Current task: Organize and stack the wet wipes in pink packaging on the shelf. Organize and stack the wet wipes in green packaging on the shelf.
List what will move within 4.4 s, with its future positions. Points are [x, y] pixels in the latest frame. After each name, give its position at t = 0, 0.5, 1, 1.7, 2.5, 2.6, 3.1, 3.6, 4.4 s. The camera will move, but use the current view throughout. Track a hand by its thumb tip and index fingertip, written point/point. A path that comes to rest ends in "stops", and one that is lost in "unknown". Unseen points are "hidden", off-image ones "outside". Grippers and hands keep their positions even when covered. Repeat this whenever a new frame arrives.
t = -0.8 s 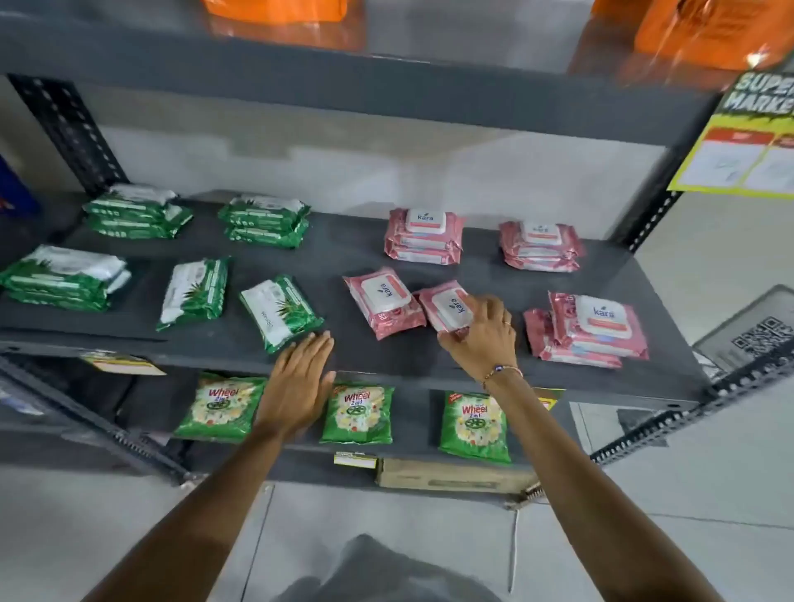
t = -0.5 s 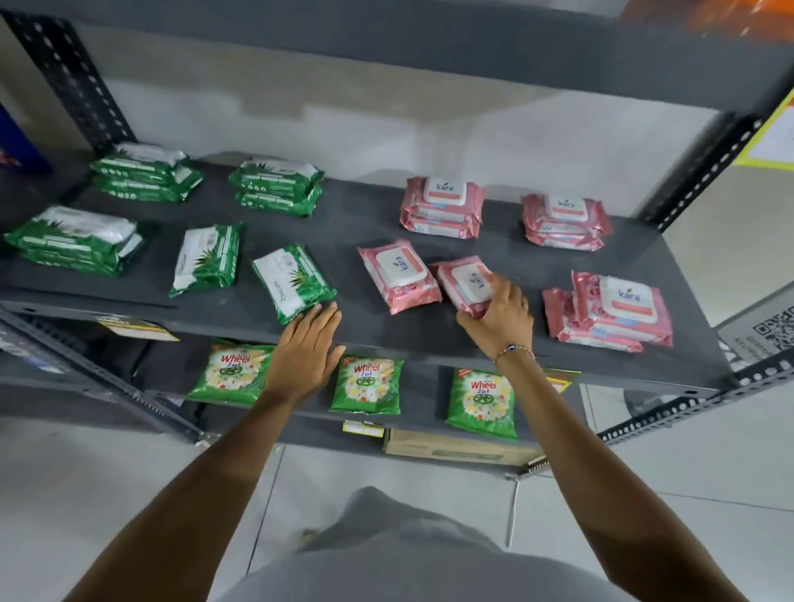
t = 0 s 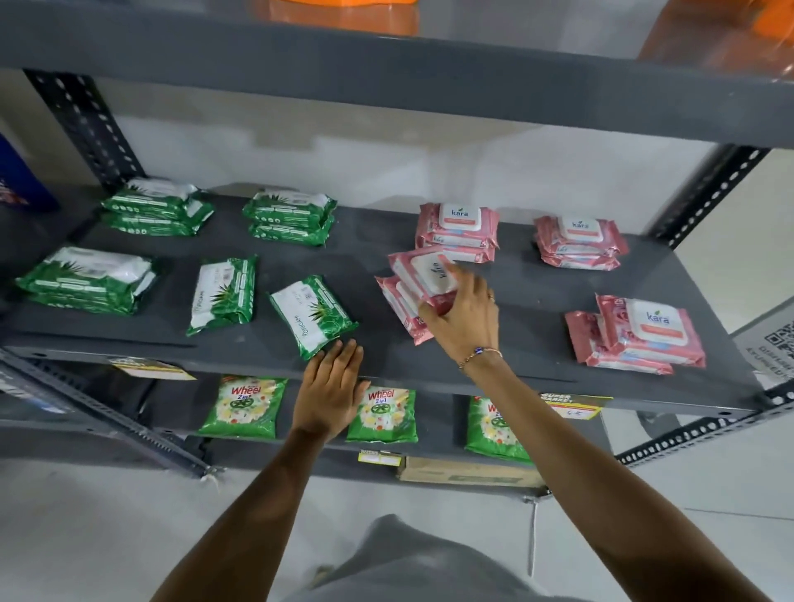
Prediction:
pink Kara wet wipes pack: [426, 274] [419, 281] [457, 297] [452, 298] [467, 301] stops
pink Kara wet wipes pack: [407, 310] [407, 310] [440, 336] [463, 333] stops
green wet wipes pack: [313, 315] [313, 315] [313, 315] [313, 315] [313, 315] [313, 315] [313, 315] [303, 305] [204, 270]
left hand: [366, 371]/[353, 351] [417, 346]/[408, 314] [436, 281]/[443, 304] [428, 294]/[403, 313] [439, 286]/[439, 314] [437, 287]/[437, 313] [200, 330]/[194, 310] [164, 369]/[162, 334] [163, 356]/[160, 334]
right hand: [422, 305]/[448, 265] [445, 263]/[447, 277] [448, 312]/[461, 327] [477, 277]/[477, 307] [498, 294]/[494, 321] [502, 291]/[497, 324] [357, 308]/[351, 311] [279, 332]/[323, 298] [171, 281]/[227, 265]

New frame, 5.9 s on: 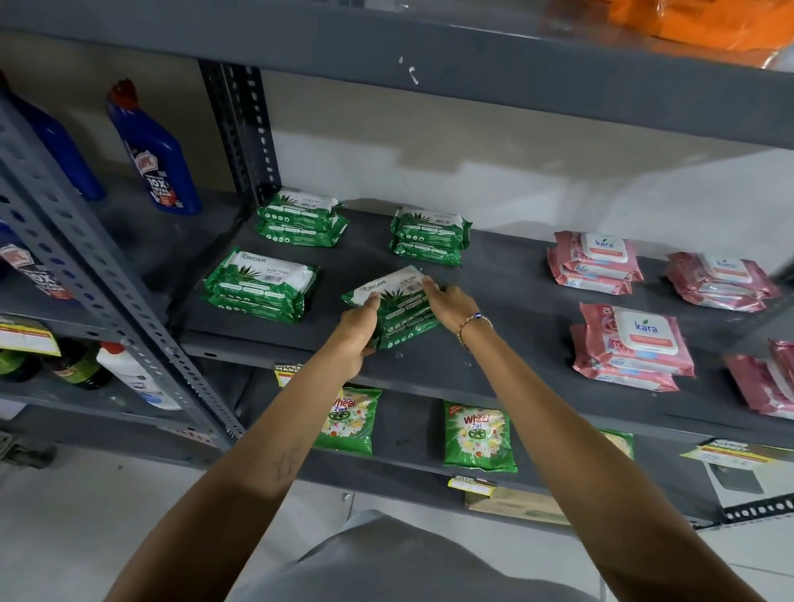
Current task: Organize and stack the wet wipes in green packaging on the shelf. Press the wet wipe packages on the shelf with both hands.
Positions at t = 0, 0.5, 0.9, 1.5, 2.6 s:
green wet wipes pack: [392, 295] [416, 297] stops
green wet wipes pack: [403, 328] [410, 328] [410, 330] [412, 330] [438, 334]
left hand: [377, 285]/[372, 310] [393, 277]/[371, 288] [392, 285]/[386, 294] [391, 285]/[390, 294] [441, 296]/[427, 268]
right hand: [423, 275]/[429, 307] [430, 306]/[446, 321] [430, 314]/[436, 321] [438, 305]/[442, 320] [621, 322]/[620, 305]

